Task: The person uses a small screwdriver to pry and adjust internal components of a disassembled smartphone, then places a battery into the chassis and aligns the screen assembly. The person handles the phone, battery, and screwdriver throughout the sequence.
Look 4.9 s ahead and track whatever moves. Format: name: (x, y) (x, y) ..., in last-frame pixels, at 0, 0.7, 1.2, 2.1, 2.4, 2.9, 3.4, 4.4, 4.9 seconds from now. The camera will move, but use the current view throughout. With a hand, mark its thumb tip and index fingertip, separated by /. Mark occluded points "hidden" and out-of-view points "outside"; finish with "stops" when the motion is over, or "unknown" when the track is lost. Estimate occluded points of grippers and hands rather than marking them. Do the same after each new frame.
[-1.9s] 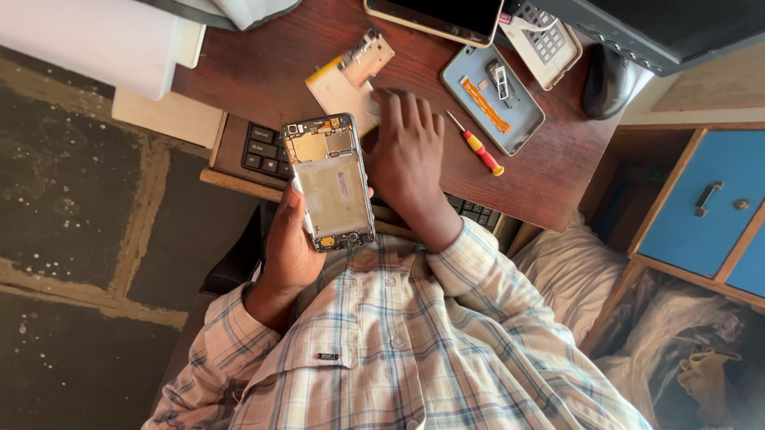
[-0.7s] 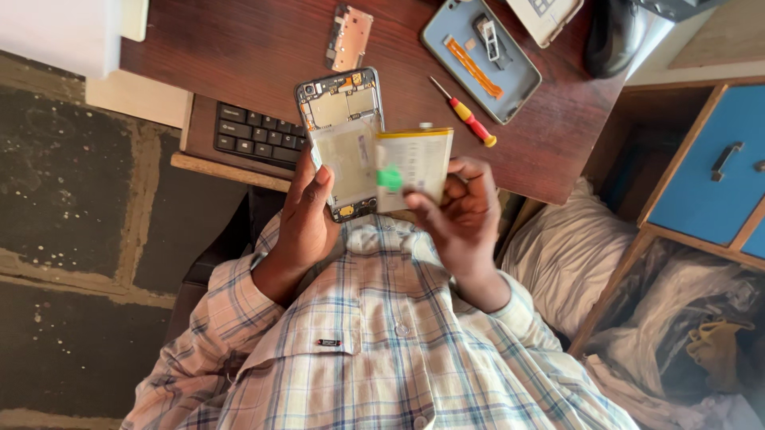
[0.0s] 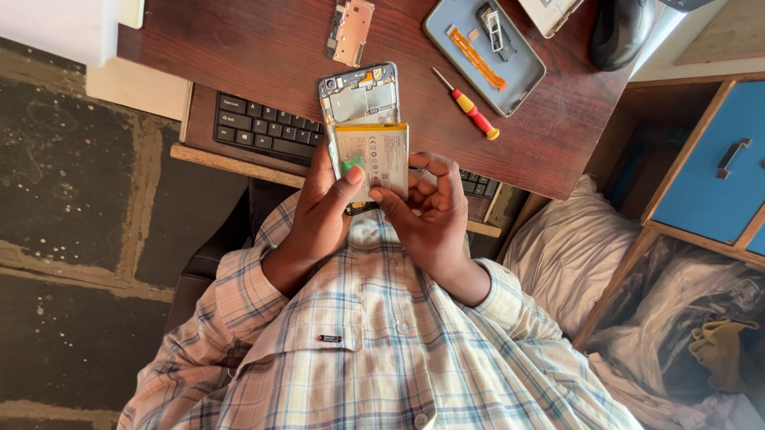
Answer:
disassembled smartphone: (362, 137) (364, 139) (363, 137) (354, 139) (355, 139) (359, 143) (371, 150) (361, 159) (359, 171)
silver phone battery with green pull tab: (372, 162) (373, 162) (371, 158) (362, 169) (364, 168) (368, 171) (378, 170) (366, 180) (367, 189)
left hand: (355, 172)/(362, 129) (360, 169)/(367, 132) (364, 170)/(363, 128) (357, 173)/(359, 134) (358, 179)/(359, 136) (364, 182)/(365, 140) (374, 182)/(374, 145) (357, 173)/(366, 147) (371, 178)/(372, 157)
right hand: (379, 194)/(409, 159) (381, 193)/(409, 156) (378, 185)/(410, 151) (375, 212)/(400, 162) (370, 211)/(391, 167) (386, 201)/(405, 163) (399, 200)/(417, 186) (408, 181)/(416, 177) (408, 187)/(414, 185)

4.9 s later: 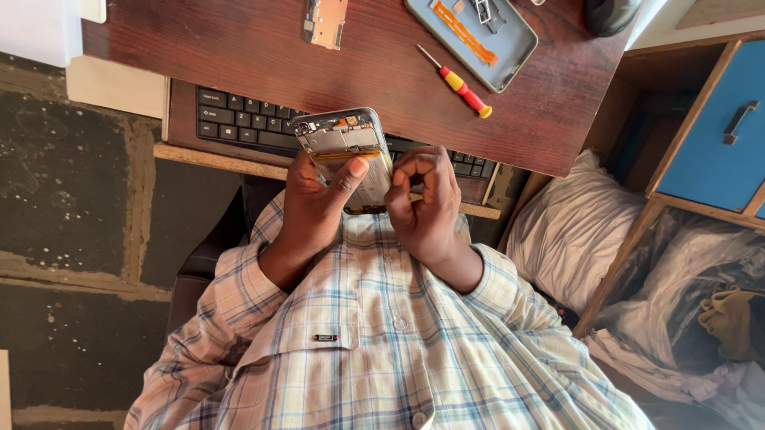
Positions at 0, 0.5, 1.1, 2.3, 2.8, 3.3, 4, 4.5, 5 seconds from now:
disassembled smartphone: (345, 160) (357, 165) (353, 170) (369, 191) (365, 191) (359, 152) (380, 155) (376, 146) (387, 161)
silver phone battery with green pull tab: (355, 179) (359, 185) (357, 190) (371, 210) (368, 209) (367, 174) hidden hidden hidden
left hand: (358, 167)/(359, 145) (370, 174)/(367, 147) (363, 171)/(364, 156) (383, 203)/(375, 175) (379, 195)/(370, 177) (350, 162)/(348, 114) (371, 140)/(379, 124) (395, 146)/(380, 102) (395, 158)/(399, 115)
right hand: (397, 174)/(404, 171) (388, 169)/(397, 159) (381, 178)/(395, 165) (399, 206)/(414, 182) (394, 204)/(412, 183) (404, 181)/(394, 172) (378, 212)/(360, 195) (413, 179)/(403, 167) (419, 178)/(426, 165)

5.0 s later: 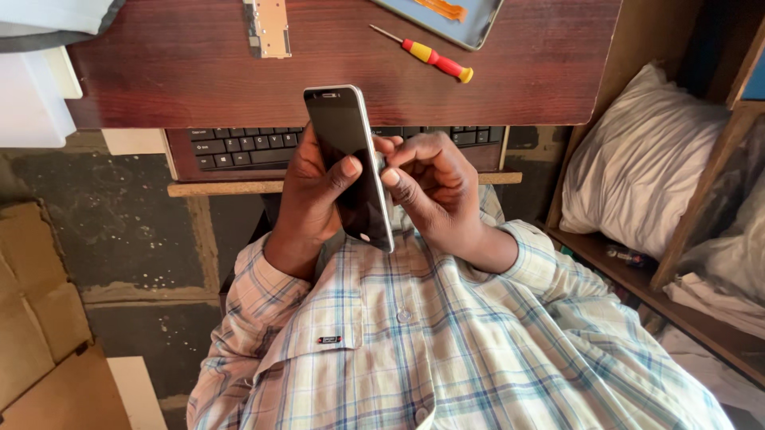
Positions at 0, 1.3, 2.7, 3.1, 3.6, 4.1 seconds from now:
disassembled smartphone: (350, 165) (351, 169) (373, 139) (377, 136) stops
left hand: (351, 162)/(356, 111) (366, 180)/(351, 134) (399, 138)/(375, 82) (411, 135)/(381, 74) stops
right hand: (389, 174)/(394, 159) (399, 182)/(389, 180) (423, 133)/(418, 137) (433, 125)/(426, 125) (432, 118)/(424, 119) (430, 117)/(421, 119)

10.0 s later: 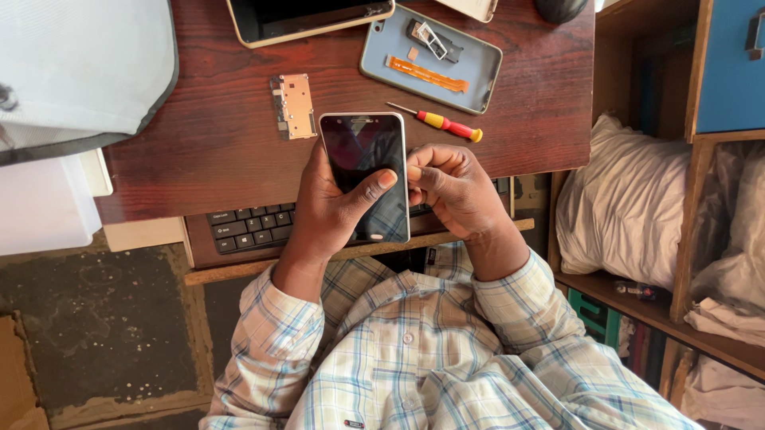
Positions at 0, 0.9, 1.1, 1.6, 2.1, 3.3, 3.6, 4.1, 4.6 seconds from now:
disassembled smartphone: (366, 177) (325, 178) (301, 183) (301, 172) (332, 173) (324, 163) (320, 163) (317, 162) (281, 157)
silver phone battery with green pull tab: hidden hidden (312, 197) (306, 188) (334, 183) (370, 194) (395, 159) (392, 169) (406, 159)
left hand: (390, 176)/(369, 133) (305, 164)/(327, 146) (249, 151)/(321, 127) (240, 131)/(331, 104) (275, 146)/(352, 105) (257, 141)/(333, 96) (253, 145)/(300, 86) (250, 141)/(313, 89) (206, 139)/(280, 90)
right hand: (419, 169)/(407, 172) (420, 160)/(419, 149) (409, 153)/(428, 132) (404, 161)/(424, 147) (319, 212)/(336, 191) (385, 196)/(389, 193) (426, 161)/(434, 149) (410, 166)/(416, 148) (420, 167)/(433, 157)

